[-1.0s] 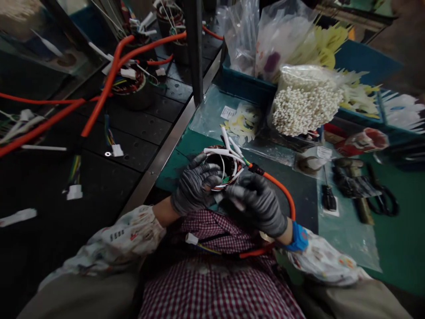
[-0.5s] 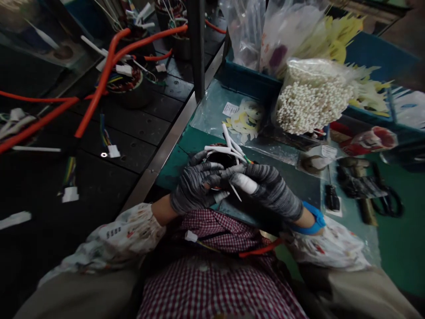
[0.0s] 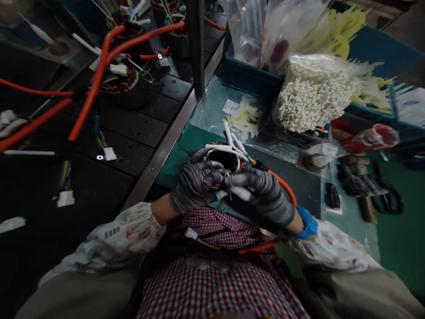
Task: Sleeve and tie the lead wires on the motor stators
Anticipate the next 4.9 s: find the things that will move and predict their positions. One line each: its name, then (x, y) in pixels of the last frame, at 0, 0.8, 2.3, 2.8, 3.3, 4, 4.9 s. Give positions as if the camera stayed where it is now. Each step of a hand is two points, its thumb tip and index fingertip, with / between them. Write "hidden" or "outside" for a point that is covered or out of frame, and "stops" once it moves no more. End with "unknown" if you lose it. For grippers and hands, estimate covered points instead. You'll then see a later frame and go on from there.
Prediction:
white cable tie: (230, 190) (235, 181) (252, 158) (253, 158) (253, 158) (253, 158) (259, 144)
white cable tie: hidden hidden (248, 189) (231, 203) (229, 203) (228, 189) (222, 176)
left hand: (228, 187)/(226, 180) (215, 180)/(224, 183) (222, 187)/(217, 179) (223, 187)/(218, 179) (223, 191)/(219, 179) (222, 191)/(221, 178) (217, 184)/(219, 181)
right hand: (227, 188)/(221, 186) (241, 152)/(250, 132) (290, 165)/(298, 171) (251, 238)/(231, 226) (244, 233)/(228, 218) (226, 178)/(223, 174) (218, 170)/(215, 173)

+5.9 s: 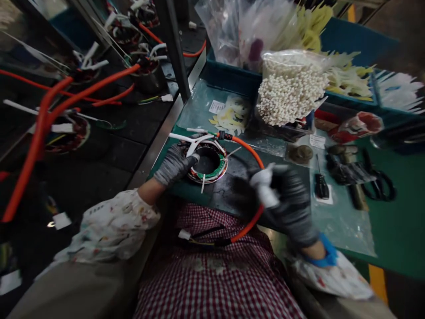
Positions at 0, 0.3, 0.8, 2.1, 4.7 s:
motor stator with orange cable: (207, 162) (214, 184) (212, 188) (242, 169) (32, 190)
small white glue bottle: (264, 180) (226, 212) hidden (269, 186) hidden
white cable tie: (232, 152) (242, 205) (242, 211) (271, 177) hidden
white cable tie: (203, 183) (214, 228) (218, 229) (256, 207) hidden
left hand: (201, 155)/(207, 140) (209, 199)/(214, 165) (197, 213)/(211, 179) (259, 151)/(242, 148) unknown
right hand: (263, 182)/(264, 176) (223, 219)/(216, 206) unknown

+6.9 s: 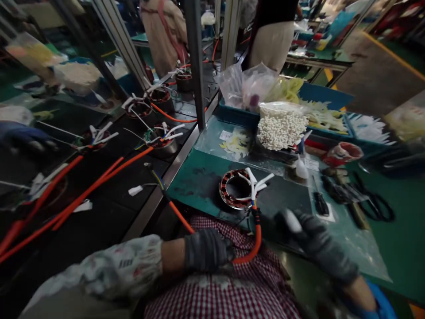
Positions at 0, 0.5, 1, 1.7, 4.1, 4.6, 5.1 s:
motor stator with orange cable: (237, 189) (239, 189) (227, 189) (226, 192) (225, 182) stops
curved green circuit board: hidden hidden hidden hidden (265, 191) (267, 186) (268, 182)
left hand: (228, 267)/(226, 260) (225, 200)/(230, 193) (211, 182)/(218, 192) (208, 195)/(210, 197) (204, 152)/(218, 161) (231, 152)/(230, 151) (210, 160)/(222, 149)
right hand: (278, 214)/(270, 221) (279, 216)/(266, 203) (236, 201)/(229, 194) (240, 199)/(236, 200) (213, 197)/(223, 184) unknown

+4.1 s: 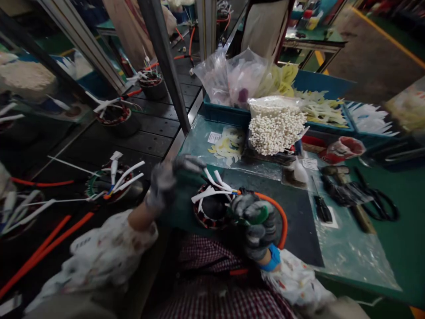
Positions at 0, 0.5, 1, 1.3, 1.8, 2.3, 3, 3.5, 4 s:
motor stator with orange cable: (214, 206) (215, 206) (216, 207) (218, 206) (213, 205) (216, 206) (224, 223) (232, 226) (235, 226)
curved green circuit board: (262, 215) (263, 208) (265, 201) (266, 199) (216, 214) hidden hidden hidden (226, 258)
left hand: (184, 173)/(205, 175) (223, 157)/(221, 155) (194, 177)/(209, 161) (215, 232)/(226, 218) (208, 234)/(222, 234) (219, 221)/(226, 182) (216, 250)/(219, 213) (229, 261)/(236, 220) (240, 261)/(236, 222)

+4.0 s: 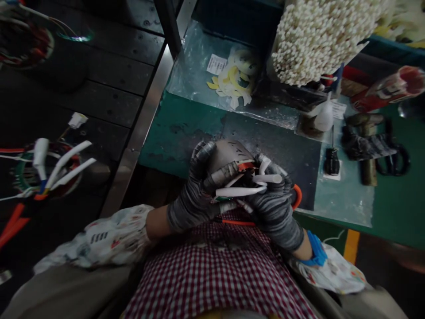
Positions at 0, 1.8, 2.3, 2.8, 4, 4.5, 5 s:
motor stator with orange cable: (234, 173) (252, 170) (234, 156) (208, 140) (213, 142) (208, 144) (208, 145)
white cable tie: hidden hidden hidden hidden (232, 172) (227, 165) (222, 159)
curved green circuit board: (221, 200) hidden (217, 164) (201, 151) (219, 152) hidden hidden
left hand: (236, 203)/(237, 165) (242, 186)/(267, 162) (228, 168)/(250, 133) (197, 140)/(207, 117) (219, 161)/(214, 156) (221, 160)/(220, 154) (221, 163)/(220, 157)
right hand: (234, 186)/(249, 161) (247, 185)/(263, 153) (234, 164)/(233, 143) (223, 134)/(224, 112) (267, 178)/(256, 180) unknown

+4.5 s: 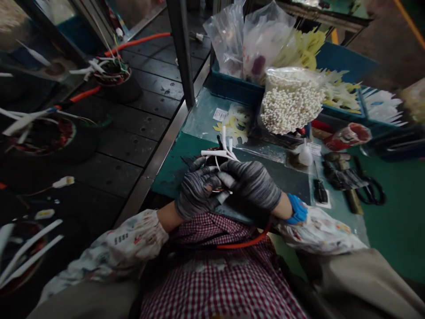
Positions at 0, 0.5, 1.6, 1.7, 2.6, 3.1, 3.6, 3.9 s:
white cable tie: (235, 193) (230, 188) (234, 180) (235, 180) (244, 170) (243, 155) stops
white cable tie: hidden hidden hidden hidden hidden (241, 186) (229, 173) (224, 169)
curved green circuit board: hidden hidden (222, 186) (222, 186) (226, 182) (229, 174) (229, 173) (230, 170)
left hand: (228, 189)/(226, 183) (227, 191)/(225, 185) (211, 184)/(218, 184) (204, 180)/(214, 182) (212, 187)/(209, 182) (216, 187)/(209, 180) (216, 190)/(213, 179) (215, 188)/(214, 179)

